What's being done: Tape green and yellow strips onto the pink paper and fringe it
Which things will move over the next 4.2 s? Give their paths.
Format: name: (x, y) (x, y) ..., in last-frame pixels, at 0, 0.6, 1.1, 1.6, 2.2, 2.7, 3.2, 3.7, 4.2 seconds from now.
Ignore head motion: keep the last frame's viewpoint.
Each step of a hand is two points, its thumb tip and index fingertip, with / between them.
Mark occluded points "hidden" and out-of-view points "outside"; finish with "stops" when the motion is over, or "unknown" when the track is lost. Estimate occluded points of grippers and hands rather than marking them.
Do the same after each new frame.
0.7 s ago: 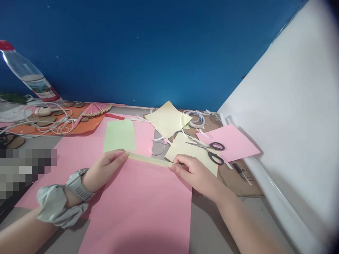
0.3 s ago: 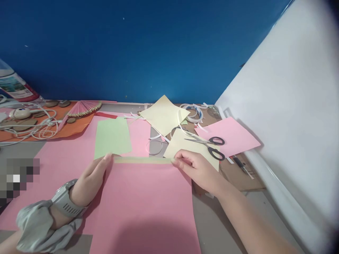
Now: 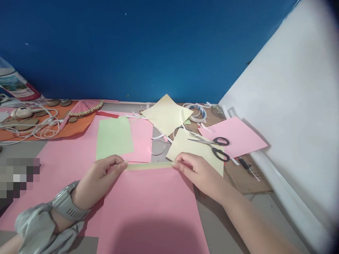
pink paper sheet with green and yellow strips: (151, 210) (150, 212) (150, 206) (149, 204) (147, 202) (148, 203) (148, 205) (148, 208) (148, 210)
left hand: (126, 162)/(121, 173) (129, 165)/(126, 174) (120, 155)/(120, 158) (118, 154)/(116, 160) (105, 146)/(106, 152) (104, 144)/(103, 152) (124, 161)/(122, 161) (125, 163)/(124, 157) (128, 172)/(135, 161)
right hand: (176, 161)/(181, 172) (175, 162)/(180, 171) (183, 152)/(183, 161) (184, 153)/(184, 160) (185, 151)/(188, 160) (183, 152)/(185, 160) (181, 154)/(186, 164) (178, 158)/(190, 168) (177, 159)/(180, 167)

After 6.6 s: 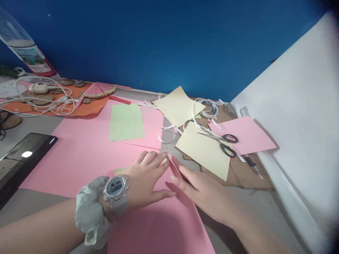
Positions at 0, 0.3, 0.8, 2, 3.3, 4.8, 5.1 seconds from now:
pink paper sheet with green and yellow strips: (155, 208) (153, 208) (151, 208) (149, 208) (146, 205) (143, 196) (144, 193)
left hand: (176, 194)/(173, 163) (169, 184)/(170, 161) (165, 177)/(167, 158) (172, 160)/(160, 172) (167, 159)/(154, 171) (160, 150)/(151, 161) (153, 143)/(139, 152)
right hand: (176, 173)/(171, 159) (170, 176)/(172, 158) (176, 166)/(170, 159) (171, 162)/(175, 169) (168, 160)/(183, 171) (167, 167)/(184, 175) (169, 166)/(185, 176)

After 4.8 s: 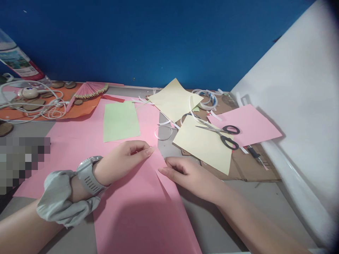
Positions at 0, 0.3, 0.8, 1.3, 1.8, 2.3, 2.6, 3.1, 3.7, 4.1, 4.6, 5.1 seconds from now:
pink paper sheet with green and yellow strips: (138, 198) (139, 195) (137, 190) (133, 186) (133, 181) (132, 180) (133, 178) (133, 180) (154, 199) (162, 215) (156, 210) (155, 201)
left hand: (154, 148)/(146, 161) (147, 141)/(133, 151) (141, 135)/(128, 146) (136, 128)/(128, 139) (130, 124)/(125, 133) (127, 123)/(123, 130) (126, 123)/(124, 130) (127, 124)/(124, 131) (153, 143)/(149, 153) (162, 153)/(156, 161) (151, 149)/(144, 157) (147, 142)/(140, 151)
right hand: (162, 165)/(181, 173) (164, 164)/(183, 173) (165, 165)/(180, 178) (167, 165)/(179, 176) (169, 162)/(183, 172) (169, 163)/(181, 172) (175, 160)/(180, 170) (183, 163)/(180, 167) (169, 154)/(169, 167) (167, 158)/(168, 166) (174, 165)/(175, 171) (182, 164)/(183, 170)

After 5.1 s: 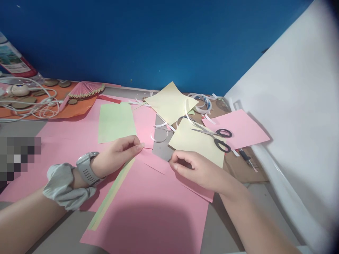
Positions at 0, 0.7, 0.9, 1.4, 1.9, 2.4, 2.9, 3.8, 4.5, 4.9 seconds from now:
pink paper sheet with green and yellow strips: (149, 203) (159, 195) (164, 204) (166, 199) (161, 184) (160, 174) (167, 203) (175, 199) (169, 183) (169, 183)
left hand: (143, 144)/(136, 153) (137, 144)/(136, 148) (149, 158)/(147, 158) (148, 152)/(146, 158) (141, 142)/(137, 148) (135, 137)/(132, 143) (151, 152)/(150, 158) (149, 156)/(149, 160) (140, 143)/(138, 148) (143, 145)/(137, 150)
right hand: (177, 166)/(178, 172) (181, 153)/(180, 159) (166, 160)/(164, 166) (172, 156)/(172, 164) (190, 145)/(183, 148) (212, 135)/(206, 134) (161, 156)/(162, 163) (172, 157)/(168, 162) (183, 144)/(178, 140) (191, 144)/(183, 147)

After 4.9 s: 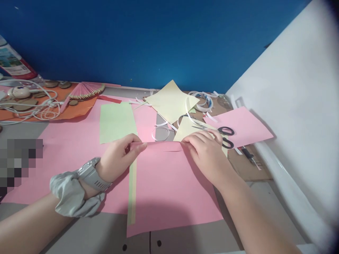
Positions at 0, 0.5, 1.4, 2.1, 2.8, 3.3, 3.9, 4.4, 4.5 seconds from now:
pink paper sheet with green and yellow strips: (171, 183) (169, 175) (167, 176) (166, 186) (161, 190) (165, 187) (164, 194) (163, 190) (164, 189)
left hand: (144, 145)/(139, 150) (140, 140)/(134, 147) (139, 139)/(133, 146) (138, 138)/(144, 136) (139, 137)/(129, 151) (148, 144)/(132, 153) (152, 154)/(134, 162) (149, 150)/(132, 159) (149, 150)/(139, 145)
right hand: (193, 143)/(184, 146) (206, 135)/(200, 138) (202, 135)/(195, 138) (172, 159)/(170, 145) (179, 150)/(179, 156) (180, 153)/(165, 140) (164, 163)/(163, 144) (168, 163)/(167, 153) (171, 159)/(172, 158)

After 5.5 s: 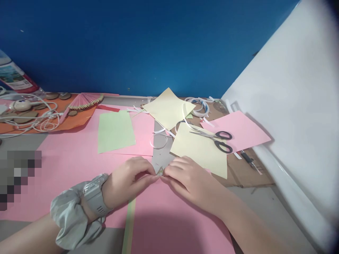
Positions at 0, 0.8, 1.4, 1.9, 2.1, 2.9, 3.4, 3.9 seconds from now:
pink paper sheet with green and yellow strips: (176, 217) (180, 217) (160, 200) (168, 184) (170, 190) (181, 215) (177, 216) (165, 213)
left hand: (158, 175)/(153, 181) (149, 165)/(139, 173) (133, 143)/(128, 152) (131, 142)/(127, 150) (135, 146)/(131, 153) (153, 167)/(154, 173) (152, 167)/(151, 174) (147, 161)/(146, 167)
right hand: (166, 177)/(173, 185) (178, 171)/(190, 181) (184, 157)/(192, 169) (203, 138)/(206, 147) (212, 135)/(209, 134) (162, 166)/(158, 172) (164, 167)/(164, 174) (169, 166)/(168, 171)

